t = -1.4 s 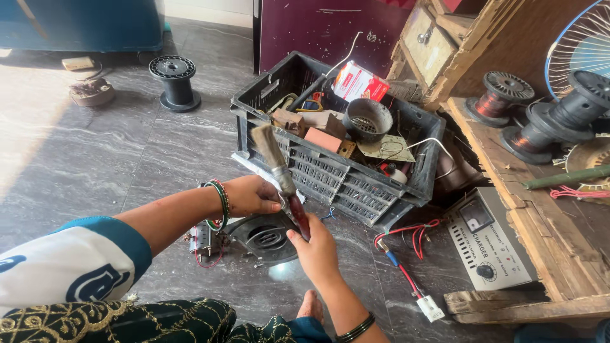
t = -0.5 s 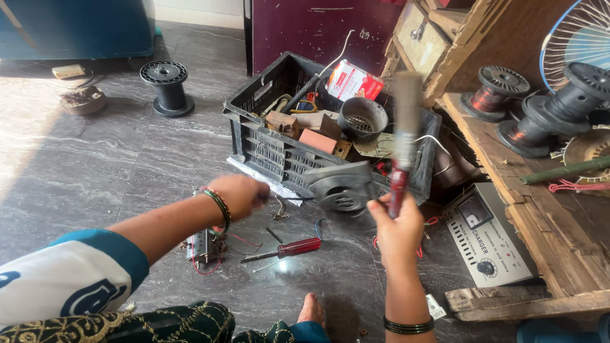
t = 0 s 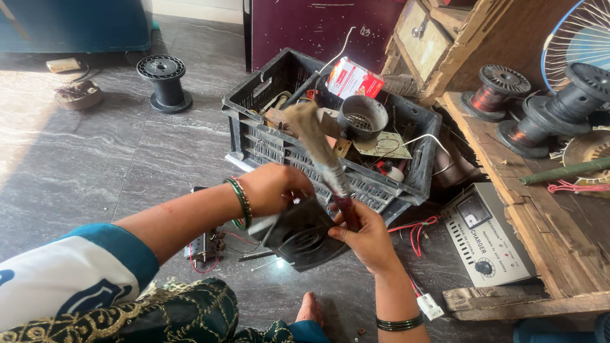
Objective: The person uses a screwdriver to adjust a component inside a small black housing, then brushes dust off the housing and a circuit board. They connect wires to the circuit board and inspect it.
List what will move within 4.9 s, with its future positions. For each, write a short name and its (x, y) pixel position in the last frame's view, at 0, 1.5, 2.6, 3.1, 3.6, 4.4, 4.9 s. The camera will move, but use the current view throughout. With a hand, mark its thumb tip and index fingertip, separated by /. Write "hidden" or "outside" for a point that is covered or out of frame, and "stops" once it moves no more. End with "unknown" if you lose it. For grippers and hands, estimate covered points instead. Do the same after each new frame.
paintbrush with red handle: (329, 171) (372, 130) (370, 59) (348, 112) (342, 115) (470, 102) (364, 204)
black plastic housing: (303, 235) (313, 189) (316, 108) stops
LED circuit board: (383, 146) (383, 146) (383, 146) (383, 146) (387, 133) (327, 119) (290, 191)
left hand: (286, 203)/(309, 198) (261, 209)/(265, 210) (245, 201)/(250, 204) (253, 209)/(257, 210) (304, 201)/(306, 205) (285, 174)/(279, 177) (252, 184)/(251, 186)
right hand: (330, 232)/(334, 209) (341, 199)/(348, 194) (364, 101)/(371, 97) (352, 153)/(367, 145) (358, 149)/(366, 148) (390, 125)/(390, 136) (324, 233)/(323, 232)

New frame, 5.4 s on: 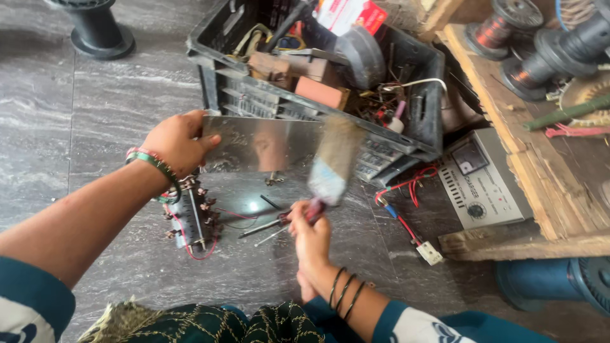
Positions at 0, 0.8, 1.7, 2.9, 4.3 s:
paintbrush with red handle: (329, 179) (285, 28) (348, 126) (357, 142) (287, 219)
LED circuit board: (262, 145) (181, 91) (259, 104) (283, 82) (219, 132)
left hand: (217, 138)/(207, 137) (159, 131)/(147, 141) (201, 120)/(211, 119) (207, 129)/(274, 101) (120, 140)/(195, 100)
right hand: (295, 204)/(293, 206) (263, 15)/(267, 34) (332, 180)/(331, 174) (382, 192)/(373, 175) (342, 243)/(328, 218)

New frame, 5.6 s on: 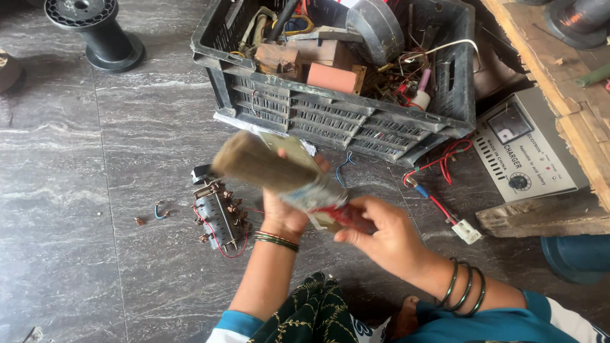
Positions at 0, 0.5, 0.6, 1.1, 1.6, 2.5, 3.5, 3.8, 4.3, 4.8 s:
paintbrush with red handle: (303, 191) (333, 161) (356, 140) (325, 166) (349, 137) (318, 189) (329, 178) (358, 161) (322, 204) (322, 204)
LED circuit board: (295, 157) (267, 179) (267, 177) (280, 184) (298, 169) (277, 164) (233, 164) (175, 167) (113, 171) (127, 175)
thin red wire: (234, 253) (234, 253) (234, 253) (234, 253) (234, 253) (234, 253) (234, 253) (234, 253) (234, 253) (245, 239)
left hand: (275, 155)/(302, 149) (224, 154)/(272, 134) (233, 155)/(276, 134) (247, 149)/(283, 131) (255, 143)/(304, 121) (233, 140)/(282, 115) (188, 149)/(227, 117) (125, 165)/(158, 124) (49, 181)/(90, 123) (60, 183)/(104, 127)
right hand: (340, 235)/(347, 212) (359, 200)/(346, 173) (375, 181)/(369, 152) (370, 199)/(359, 166) (401, 173)/(395, 144) (388, 198)/(378, 170) (391, 199)/(380, 171) (396, 183)/(393, 162) (288, 219)/(284, 211) (246, 206)/(255, 204)

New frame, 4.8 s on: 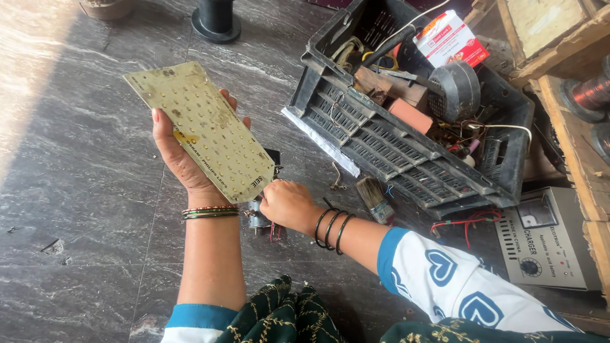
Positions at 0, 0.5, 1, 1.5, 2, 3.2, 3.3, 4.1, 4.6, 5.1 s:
LED circuit board: (202, 131) (240, 139) (337, 139) (384, 132) (386, 135) (385, 135) (381, 134) (352, 122) (368, 141) (377, 154)
thin red wire: (273, 229) (349, 213) (456, 276) (418, 308) (442, 302) (450, 303) (448, 299) (441, 280) (481, 281) (506, 274)
left hand: (154, 116)/(198, 83) (192, 121)/(241, 90) (289, 111)/(355, 86) (341, 100)/(414, 73) (344, 104)/(419, 75) (343, 104)/(415, 76) (336, 101)/(420, 75) (307, 94)/(377, 62) (331, 105)/(396, 86) (345, 129)/(393, 118)
right hand: (266, 200)/(274, 202) (372, 181)/(363, 169) (439, 180)/(446, 162) (433, 170)/(439, 159) (423, 167)/(426, 157) (414, 169)/(416, 162) (413, 168)/(417, 161) (439, 157)/(444, 151) (429, 153)/(436, 144) (424, 139)/(431, 132)

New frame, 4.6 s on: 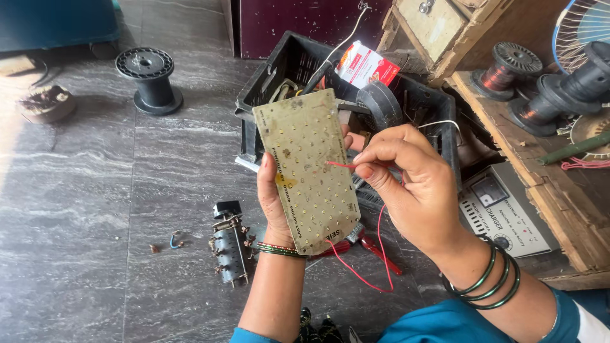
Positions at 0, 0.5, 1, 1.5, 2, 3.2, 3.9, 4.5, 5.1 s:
LED circuit board: (307, 171) (323, 180) (322, 180) (307, 177) (297, 173) (363, 193) (289, 167) (306, 189) (326, 189)
thin red wire: (390, 281) (401, 275) (389, 278) (376, 290) (382, 287) (327, 138) (355, 135) (355, 230) (333, 228)
left hand: (261, 152)/(319, 118) (285, 167)/(330, 143) (283, 169)/(319, 148) (270, 160)/(316, 132) (247, 160)/(301, 115) (338, 149)/(352, 147) (252, 137)/(262, 136) (282, 150)/(292, 154) (298, 150)/(309, 155)
right hand: (358, 170)/(359, 161) (353, 157)/(356, 150) (348, 158)/(350, 152) (345, 167)/(347, 159) (365, 154)/(366, 136) (352, 154)/(351, 143) (478, 124)/(483, 119) (473, 144)/(459, 134) (363, 177)/(358, 168)

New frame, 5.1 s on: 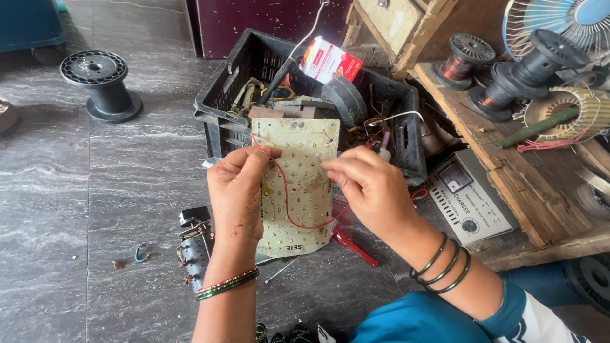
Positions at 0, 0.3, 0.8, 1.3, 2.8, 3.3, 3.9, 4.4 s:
LED circuit board: (295, 187) (292, 189) (340, 156) (345, 159) (268, 191) (290, 202) (286, 233) (297, 136)
thin red wire: (305, 226) (310, 235) (347, 188) (360, 205) (322, 191) (309, 252) (284, 291) (350, 191)
left hand: (263, 150)/(275, 154) (261, 150)/(273, 153) (345, 177)/(338, 167) (348, 186)/(345, 172) (237, 152)/(243, 153) (259, 156)/(267, 162) (276, 174)/(279, 187) (307, 167)/(319, 172)
right hand: (331, 172)/(325, 164) (328, 189)/(319, 170) (361, 157)/(363, 111) (358, 158)/(358, 107) (425, 125)/(419, 121) (351, 161)/(350, 149) (346, 203)/(331, 206) (360, 152)/(361, 153)

